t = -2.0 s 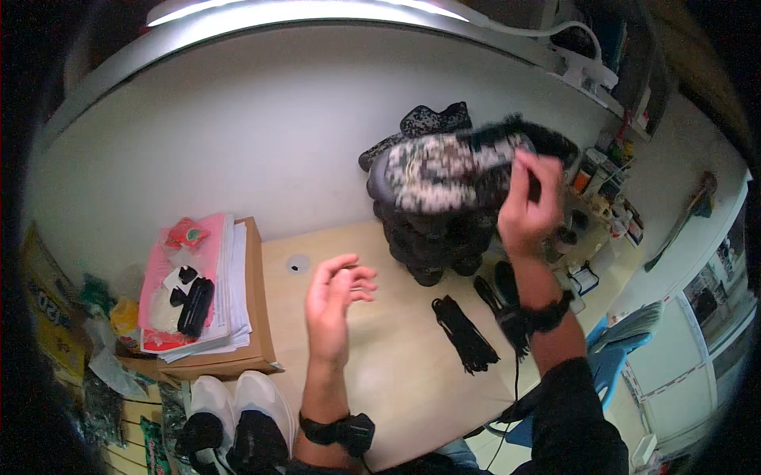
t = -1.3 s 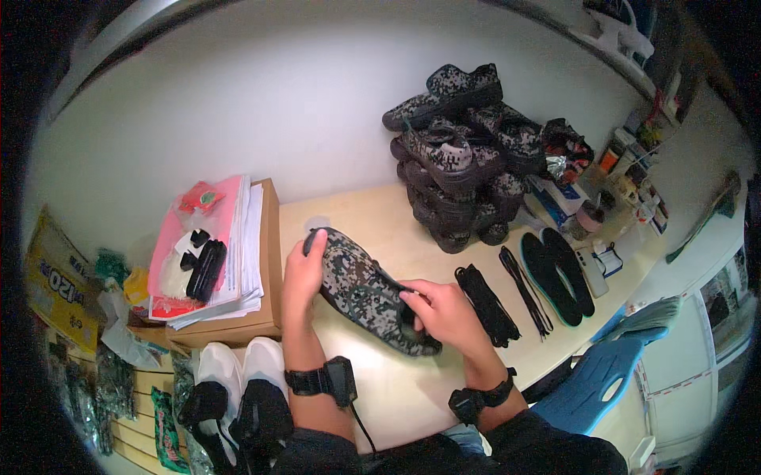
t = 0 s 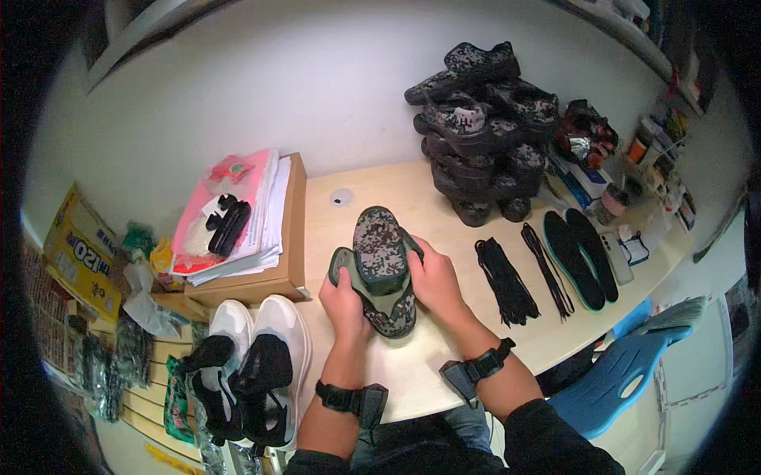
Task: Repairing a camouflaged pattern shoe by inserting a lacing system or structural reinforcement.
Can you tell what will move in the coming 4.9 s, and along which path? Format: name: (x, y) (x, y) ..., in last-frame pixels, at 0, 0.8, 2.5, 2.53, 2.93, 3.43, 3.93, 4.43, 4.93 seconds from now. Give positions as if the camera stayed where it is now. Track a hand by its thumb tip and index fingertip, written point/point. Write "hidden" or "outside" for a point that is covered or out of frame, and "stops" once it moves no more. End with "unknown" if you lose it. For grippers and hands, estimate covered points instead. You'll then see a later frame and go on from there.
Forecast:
black shoelace: hidden hidden (405, 265) (399, 269) (424, 261) (411, 241) (434, 262) (428, 265) (405, 232)
left hand: (343, 267)/(351, 259) (370, 277)/(359, 250) (401, 282)/(392, 256) (407, 283)/(398, 260) (370, 268)/(381, 280) (286, 263)/(292, 258) (349, 266)/(361, 263) (368, 269)/(375, 270) (301, 256)/(317, 240)
right hand: (408, 254)/(409, 238) (401, 268)/(397, 246) (429, 255)/(424, 247) (407, 267)/(404, 259) (441, 242)/(452, 262) (520, 215)/(516, 202) (378, 289)/(369, 262) (386, 278)/(388, 274) (462, 219)/(463, 221)

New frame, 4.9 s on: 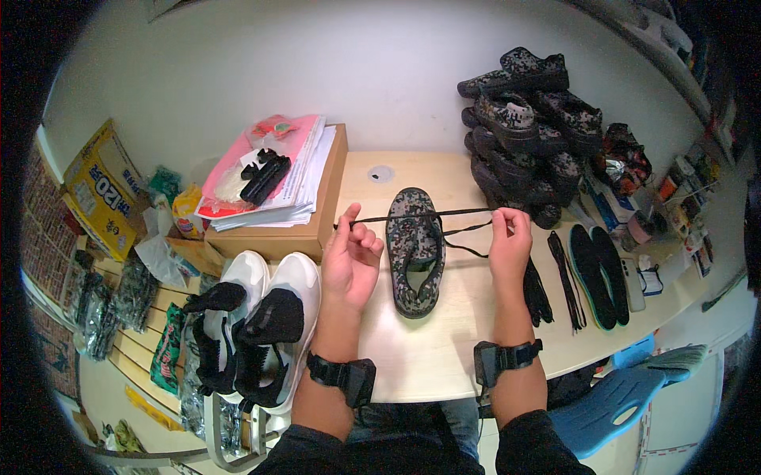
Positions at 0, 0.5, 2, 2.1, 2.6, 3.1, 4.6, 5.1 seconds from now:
camouflage shoe: (416, 252) (416, 252) (418, 276) stops
black shoelace: (442, 214) (448, 222) (453, 223) stops
left hand: (336, 218)/(355, 205) (374, 231)/(382, 218) (398, 239)/(397, 224) (398, 240)/(397, 224) (400, 241)/(400, 225) (383, 236)/(392, 224) (401, 246)/(405, 232) (410, 241)/(414, 231)
right hand: (497, 213)/(498, 215) (461, 230)/(473, 204) (416, 263)/(424, 260) (419, 261)/(426, 258) (417, 257)/(420, 257) (414, 258)/(418, 257) (415, 255)/(417, 254) (420, 245)/(423, 244)

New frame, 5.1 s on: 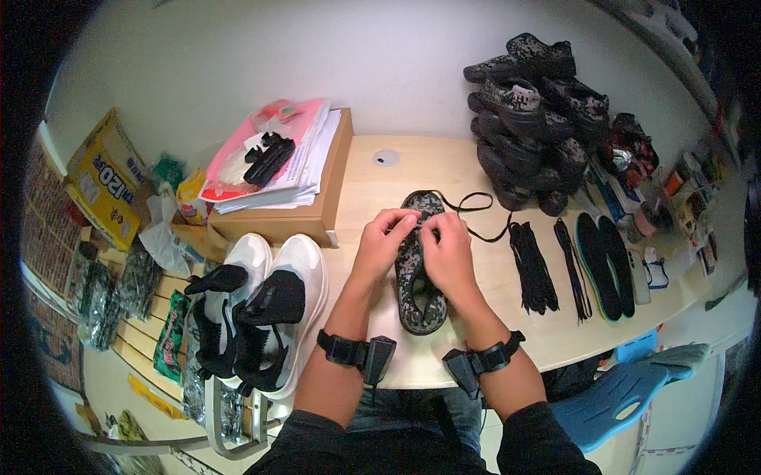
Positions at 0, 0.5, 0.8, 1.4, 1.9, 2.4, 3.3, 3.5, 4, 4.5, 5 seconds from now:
black shoelace: (458, 208) (427, 225) (429, 222) (439, 218) (443, 214) (417, 223) (419, 225) (432, 226) (415, 229) (437, 215) (444, 216)
left hand: (414, 224)/(418, 214) (398, 231)/(414, 218) (392, 228)/(403, 207) (391, 229)/(404, 210) (393, 230)/(407, 232) (391, 220)/(400, 214) (397, 222)/(402, 212) (395, 222)/(402, 213) (405, 221)/(407, 210) (406, 223)/(410, 212) (398, 224)/(407, 218)
right hand: (424, 229)/(427, 227) (483, 306)/(469, 319) (481, 235)/(485, 221) (494, 209)/(494, 208) (576, 200)/(575, 191) (453, 219)/(452, 199) (435, 227)/(436, 223) (466, 218)/(466, 214) (421, 236)/(420, 229) (486, 206)/(489, 200) (556, 202)/(557, 201)

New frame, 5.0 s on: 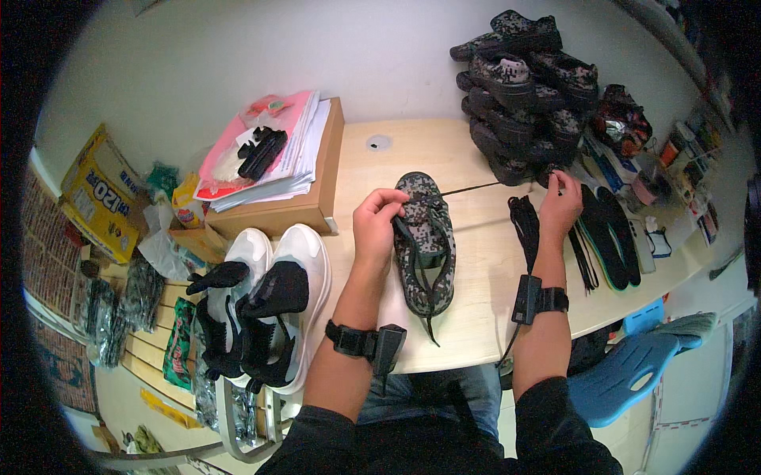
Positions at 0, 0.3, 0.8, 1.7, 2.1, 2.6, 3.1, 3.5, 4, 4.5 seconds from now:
black shoelace: (442, 195) (448, 204) (441, 196) (441, 204) (438, 204) (441, 202) (435, 205) (436, 204) (425, 216) (411, 247)
left hand: (397, 206)/(406, 199) (404, 209)/(417, 205) (381, 199)/(387, 189) (413, 214)/(422, 210) (425, 208)/(421, 212) (420, 211)/(419, 211) (420, 212)/(422, 205) (423, 210)/(423, 208) (400, 199)/(404, 212) (386, 193)/(389, 208)
right hand: (553, 175)/(555, 174) (544, 172)/(536, 180) (540, 189)/(542, 187) (461, 186)/(452, 186) (448, 192)/(439, 192) (445, 194)/(449, 187) (439, 207)/(441, 201) (441, 199)/(445, 188) (432, 210)/(429, 201) (440, 289)/(424, 283)

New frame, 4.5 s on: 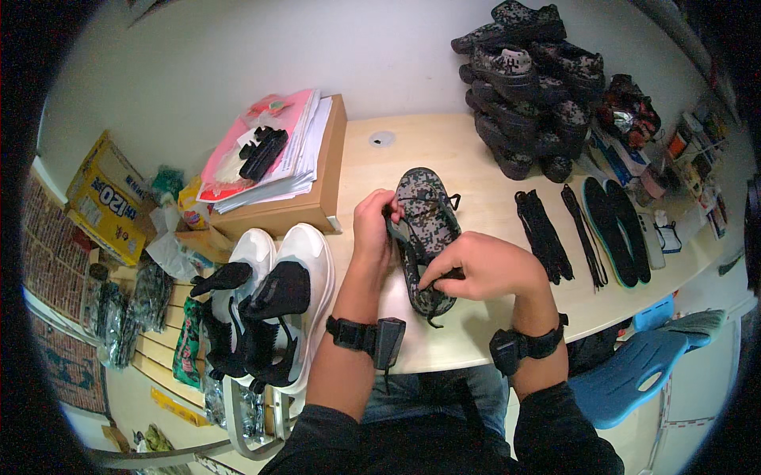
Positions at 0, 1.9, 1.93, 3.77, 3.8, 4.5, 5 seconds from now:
black shoelace: (414, 246) (440, 235) (446, 233) (473, 191) (473, 191) (477, 181) (484, 188)
left hand: (389, 191)/(392, 206) (380, 196)/(388, 184) (375, 199)/(383, 186) (398, 205)/(399, 188) (397, 204)/(398, 187) (392, 197)/(393, 187) (383, 197)/(388, 189)
right hand: (444, 288)/(427, 283) (451, 265)/(461, 260) (456, 253)/(466, 249) (518, 170)/(510, 185) (519, 170)/(512, 185) (543, 158)/(533, 160) (561, 165)/(550, 153)

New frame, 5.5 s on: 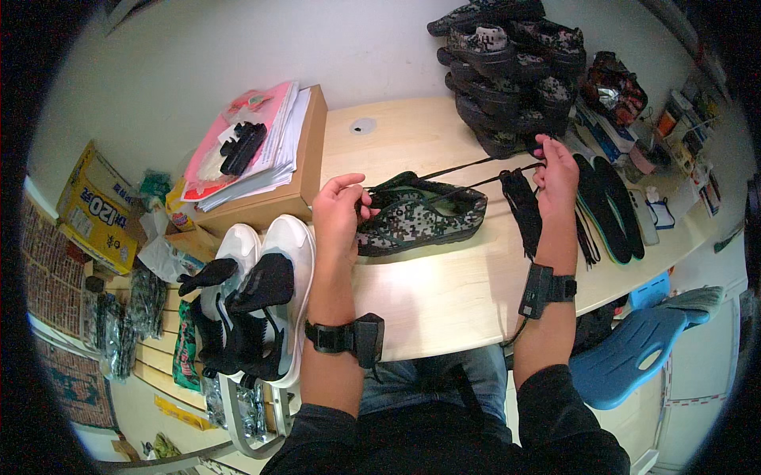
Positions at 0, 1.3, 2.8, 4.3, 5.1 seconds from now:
black shoelace: (466, 169) (463, 170) (408, 197) (400, 197) (396, 202)
left hand: (359, 187)/(363, 177) (344, 181)/(343, 171) (378, 203)/(387, 191) (369, 190)/(377, 190) (380, 189)/(386, 183)
right hand: (549, 140)/(539, 136) (549, 150)/(540, 145) (435, 188)/(437, 182) (433, 199)/(435, 194) (417, 201)/(423, 199)

